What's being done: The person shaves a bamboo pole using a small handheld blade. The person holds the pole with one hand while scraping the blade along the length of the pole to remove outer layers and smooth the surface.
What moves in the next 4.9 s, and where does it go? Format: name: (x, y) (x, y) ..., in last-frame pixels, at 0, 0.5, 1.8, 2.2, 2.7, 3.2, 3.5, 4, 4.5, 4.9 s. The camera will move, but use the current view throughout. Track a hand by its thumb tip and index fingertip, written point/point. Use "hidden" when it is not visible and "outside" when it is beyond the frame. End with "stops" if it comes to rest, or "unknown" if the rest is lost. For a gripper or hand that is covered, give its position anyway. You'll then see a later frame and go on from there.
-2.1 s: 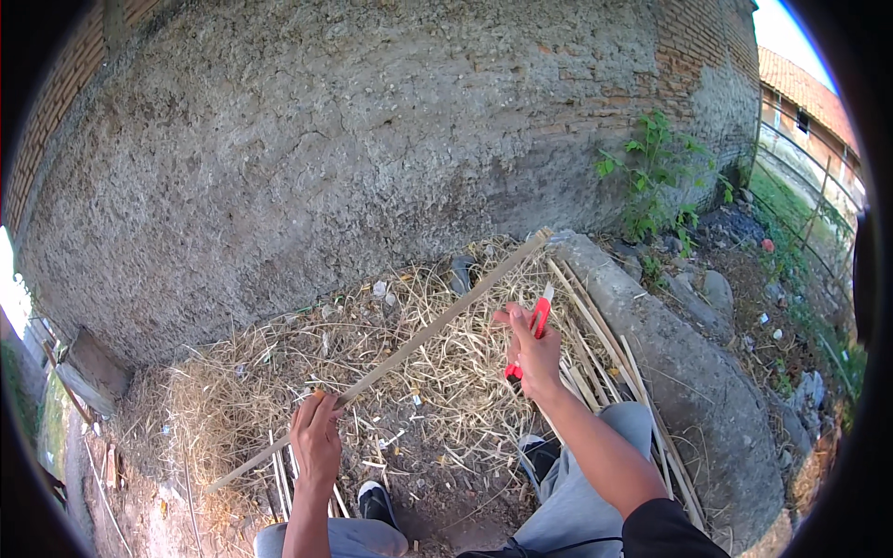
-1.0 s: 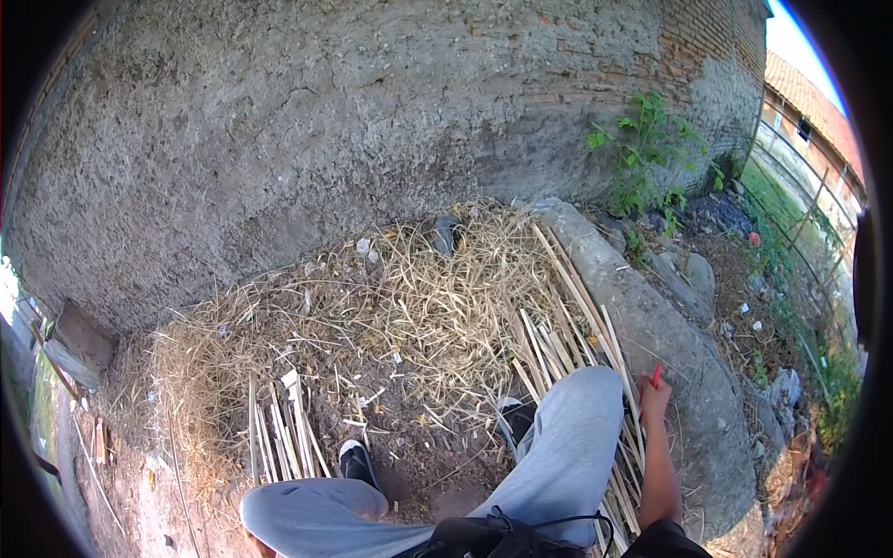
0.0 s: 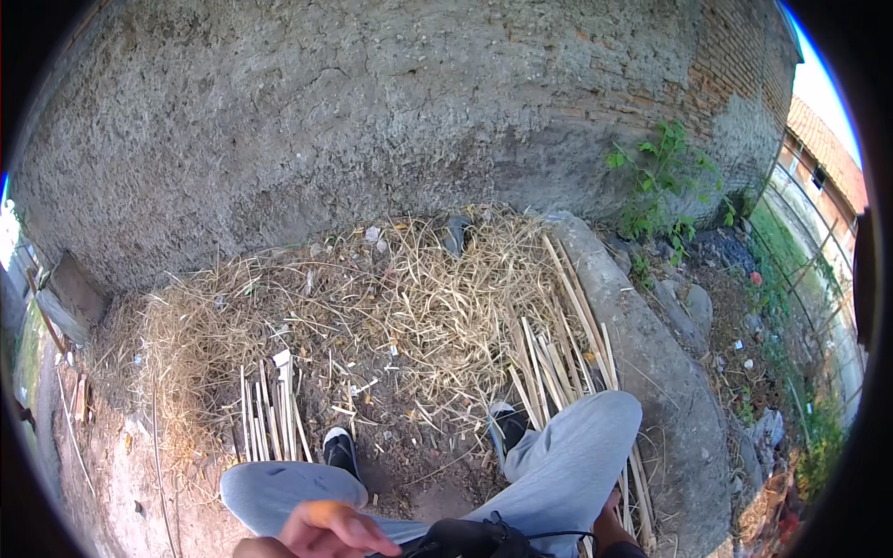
red utility knife: hidden hidden hidden hidden (663, 466) (671, 372) (632, 339) (531, 322) (515, 325) (523, 322)
long bamboo strip: hidden hidden hidden hidden (644, 409) (592, 299) (497, 281) (377, 290) (351, 321) (377, 330)
small white cigarette: hidden hidden hidden (266, 437) (268, 438) hidden hidden hidden hidden (259, 362)
right hand: (606, 486)/(610, 493) (606, 493)/(609, 499) (604, 498)/(606, 503) (604, 496)/(604, 499) (653, 459)/(645, 466) (656, 375)/(652, 389) (620, 347)/(625, 360) (516, 320)/(509, 307) (500, 322)/(494, 308) (516, 320)/(509, 306)

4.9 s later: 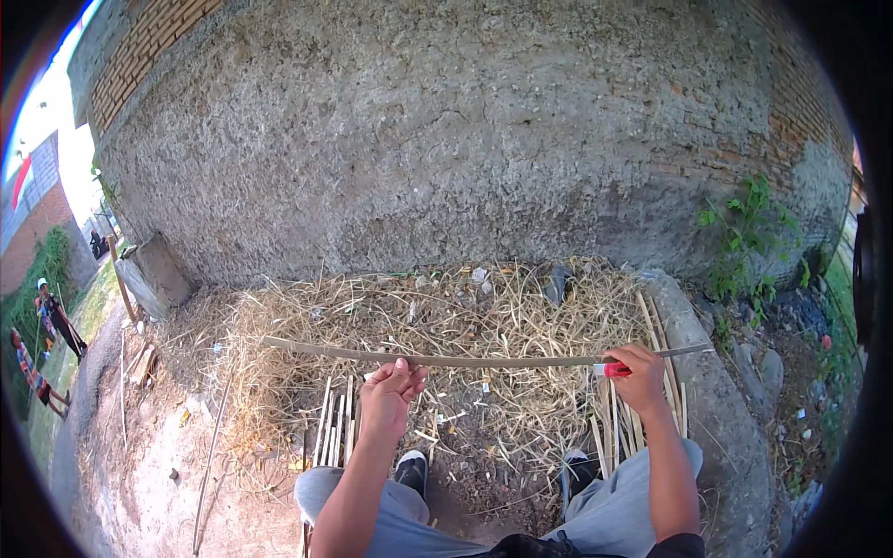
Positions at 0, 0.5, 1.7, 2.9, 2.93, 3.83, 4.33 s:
red utility knife: (618, 370) (639, 350) (629, 355) (612, 408) (611, 410) (562, 399) (538, 406)
long bamboo strip: (491, 363) (517, 358) (524, 358) (521, 434) (519, 439) (509, 421) (502, 426)
left hand: (397, 361)/(402, 367) (418, 370)/(425, 382) outside (463, 478)/(448, 475) (463, 479)/(448, 475) (503, 426)/(513, 433) (493, 441)/(503, 451)
right hand: (612, 368)/(609, 354) (625, 349)/(630, 344) (616, 343)/(624, 347) (594, 391)/(610, 391) (590, 395)/(606, 394) (560, 404)/(563, 383) (534, 411)/(537, 407)

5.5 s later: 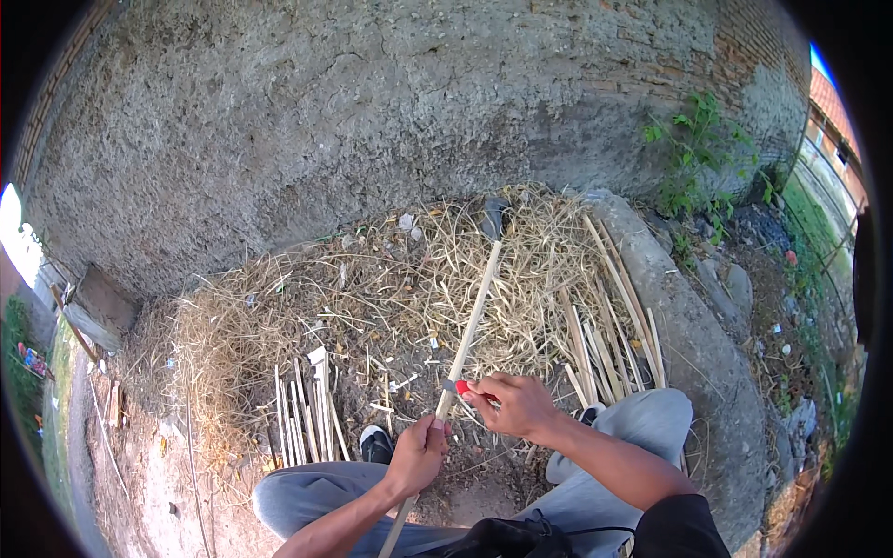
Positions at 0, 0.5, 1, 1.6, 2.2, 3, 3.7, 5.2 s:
red utility knife: (474, 392) (512, 333) (520, 322) (508, 360) (584, 289) (486, 399) (502, 368) (526, 332)
long bamboo strip: (442, 405) (453, 421) (450, 419) (460, 417) (466, 439) (453, 407) (461, 406) (461, 428)
left hand: (440, 422)/(446, 433) (441, 451)/(446, 463) (439, 442)/(446, 452) (446, 448)/(447, 448) (449, 471)/(445, 475) (445, 422)/(455, 432) (446, 438)/(456, 450) (447, 469)/(448, 479)
right hand: (469, 397)/(481, 396) (509, 340)/(517, 339) (519, 325)/(525, 334) (497, 372)/(507, 372) (578, 295)/(584, 300) (481, 404)/(489, 400) (498, 372)/(504, 371) (527, 335)/(532, 340)

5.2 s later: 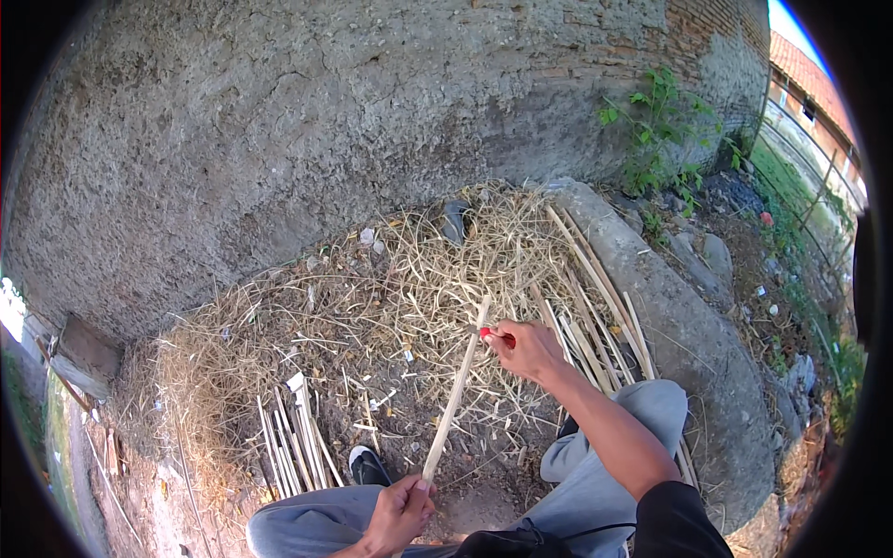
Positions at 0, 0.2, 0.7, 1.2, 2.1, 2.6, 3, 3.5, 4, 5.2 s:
red utility knife: (494, 336) (523, 309) (473, 355) (444, 418) (480, 358) (499, 330) (508, 308) (464, 377) (448, 419) (496, 326)
long bamboo strip: (438, 444) (446, 452) (412, 424) (416, 424) (431, 446) (432, 462) (417, 447) (423, 433) (417, 424) (435, 446)
left hand: (430, 486)/(432, 496) (429, 490)/(433, 501) (406, 454)/(419, 464) (411, 452)/(425, 456) (422, 487)/(429, 492) (419, 494)/(426, 505) (407, 486)/(417, 496) (414, 475)/(427, 485) (410, 465)/(423, 474) (420, 490)/(422, 496)
right hand: (496, 340)/(502, 343) (524, 316)/(530, 321) (471, 359)/(483, 364) (439, 425)/(451, 417) (475, 363)/(489, 364) (496, 334)/(503, 334) (505, 311)/(516, 317) (458, 381)/(471, 382) (443, 426)/(456, 420) (494, 329)/(504, 332)

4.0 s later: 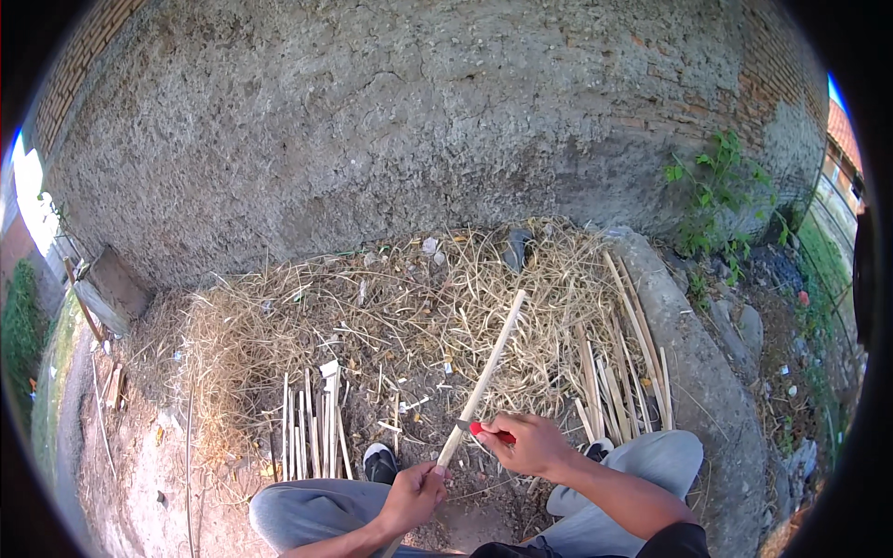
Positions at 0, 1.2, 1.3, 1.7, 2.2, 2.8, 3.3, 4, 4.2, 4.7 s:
red utility knife: (488, 432) (547, 356) (551, 351) (550, 342) (490, 423) (509, 420) (506, 397) (512, 391) (531, 368) (561, 339)
long bamboo strip: (456, 432) (469, 456) (467, 458) (439, 441) (450, 433) (470, 440) (463, 430) (471, 429) (478, 434) (479, 444)
left hand: (441, 470)/(449, 481) (445, 494)/(444, 502) (444, 496)/(444, 504) (424, 474)/(429, 487) (440, 459)/(449, 470) (463, 460)/(469, 459) (449, 455)/(463, 460) (448, 467)/(461, 474) (449, 477)/(461, 484) (441, 490)/(444, 504)
right hand: (483, 439)/(495, 435) (545, 358)/(553, 362) (547, 355)/(554, 359) (550, 348)/(560, 351) (484, 427)/(490, 424) (481, 417)/(491, 408) (504, 399)/(504, 385) (508, 398)/(512, 381) (526, 377)/(531, 365) (560, 342)/(565, 334)

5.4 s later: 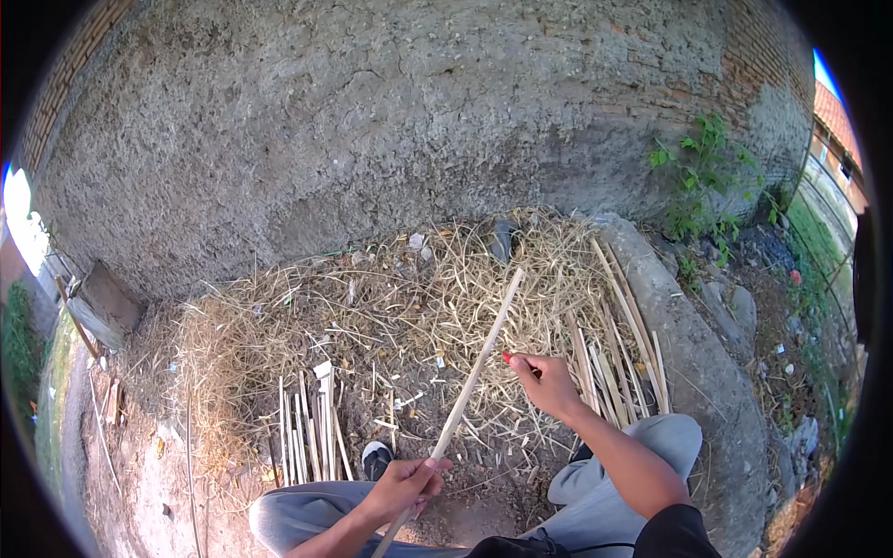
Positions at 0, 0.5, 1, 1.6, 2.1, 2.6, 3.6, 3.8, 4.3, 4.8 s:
red utility knife: (512, 360) (483, 415) (507, 382) (548, 332) (574, 319) (492, 403) (479, 423) (476, 422) (519, 371) (484, 419)
long bamboo strip: (453, 420) (454, 424) (462, 428) (464, 440) (467, 444) (447, 421) (453, 428) (453, 427) (470, 430) (458, 421)
left hand: (433, 462)/(448, 466) (436, 454)/(452, 462) (435, 465)/(453, 475) (429, 482)/(444, 495) (429, 487)/(441, 501) (426, 455)/(442, 465) (437, 452)/(452, 461) (438, 452)/(454, 462) (444, 469)/(462, 481) (441, 458)/(458, 467)
right hand: (516, 360)/(515, 368) (480, 421)/(481, 405) (505, 387)/(508, 369) (546, 332)/(551, 325) (574, 319)/(576, 326) (486, 405)/(485, 390) (476, 429)/(477, 411) (475, 429)/(476, 411) (510, 376)/(514, 364) (482, 425)/(484, 408)

